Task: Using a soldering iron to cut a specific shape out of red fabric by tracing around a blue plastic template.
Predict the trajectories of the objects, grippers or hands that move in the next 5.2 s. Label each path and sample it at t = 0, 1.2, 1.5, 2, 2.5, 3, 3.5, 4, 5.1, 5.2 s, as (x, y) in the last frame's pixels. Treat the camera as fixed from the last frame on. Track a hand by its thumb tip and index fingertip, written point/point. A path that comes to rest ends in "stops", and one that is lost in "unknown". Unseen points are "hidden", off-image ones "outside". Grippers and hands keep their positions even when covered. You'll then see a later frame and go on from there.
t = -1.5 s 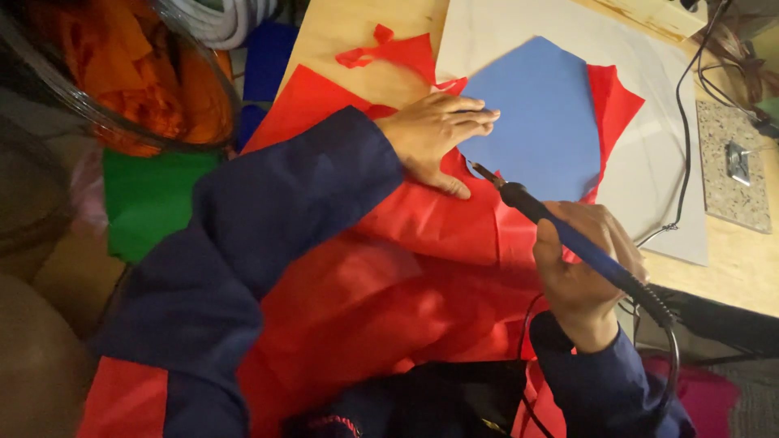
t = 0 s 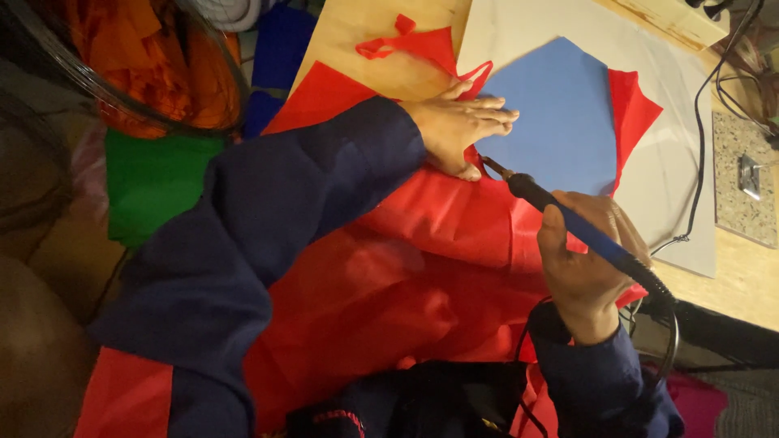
blue and black soldering iron: (579, 227) (575, 231) (582, 234) (575, 235) (564, 218) (575, 229) (564, 215) (615, 247) (771, 199) (772, 199)
left hand: (476, 179)/(508, 131) (479, 178)/(508, 130) (480, 180)/(507, 130) (480, 181)/(508, 129) (476, 176)/(509, 129) (477, 179)/(509, 128) (475, 176)/(507, 128) (473, 178)/(507, 128) (450, 176)/(510, 138) (451, 174)/(511, 137)
right hand: (556, 204)/(558, 201) (555, 206)/(556, 210) (566, 210)/(565, 213) (551, 210)/(556, 212) (541, 194)/(546, 198) (557, 202)/(554, 209) (541, 188)/(543, 194) (610, 227)/(600, 225) outside/(759, 195) outside/(757, 193)

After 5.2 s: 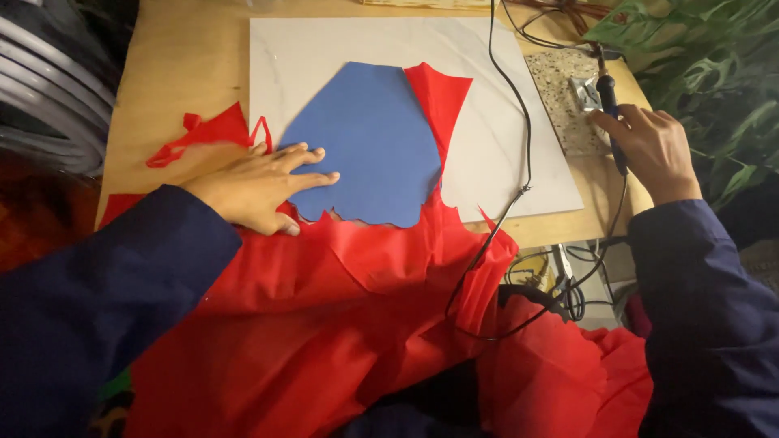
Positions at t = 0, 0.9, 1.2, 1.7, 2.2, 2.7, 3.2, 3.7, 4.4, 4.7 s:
large red fabric sheet: (335, 310) (335, 310) (335, 310) (329, 307) (318, 316) (295, 329) (321, 332) (321, 332) (351, 324) (352, 321)
left hand: (294, 234)/(335, 176) (296, 231)/(338, 176) (300, 229)/(337, 179) (310, 228)/(300, 158) (299, 257)/(283, 194) (385, 335)/(385, 279) (395, 140)/(363, 94) (418, 183)/(412, 142) (427, 178)/(411, 143) (425, 177)/(418, 140)
right hand: (632, 126)/(595, 116) (666, 114)/(635, 80) (440, 129)/(407, 112) (330, 159)/(308, 129) (324, 160)/(306, 132) (325, 158)/(308, 131) (351, 114)/(357, 115) (461, 160)/(449, 150) (450, 219)/(442, 200) (458, 211)/(448, 194)

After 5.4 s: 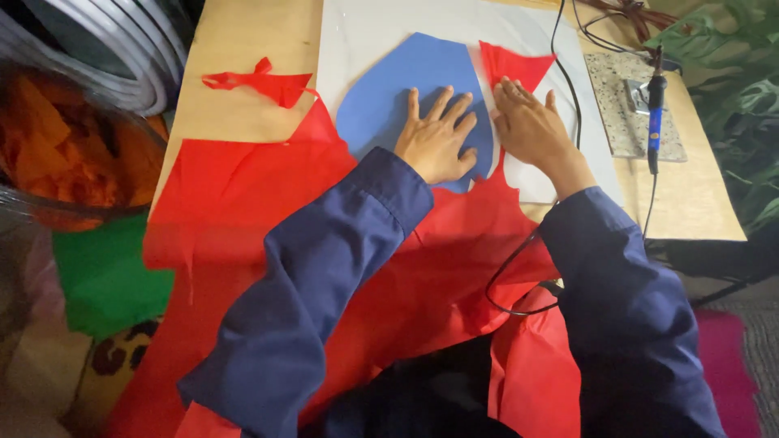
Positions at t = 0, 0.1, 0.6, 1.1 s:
left hand: (470, 150)/(471, 117) (471, 150)/(470, 116) (476, 151)/(475, 116) (462, 135)/(459, 131)
right hand: (497, 109)/(495, 84) (499, 106)/(500, 82) (489, 158)/(493, 119) (489, 101)/(484, 80)

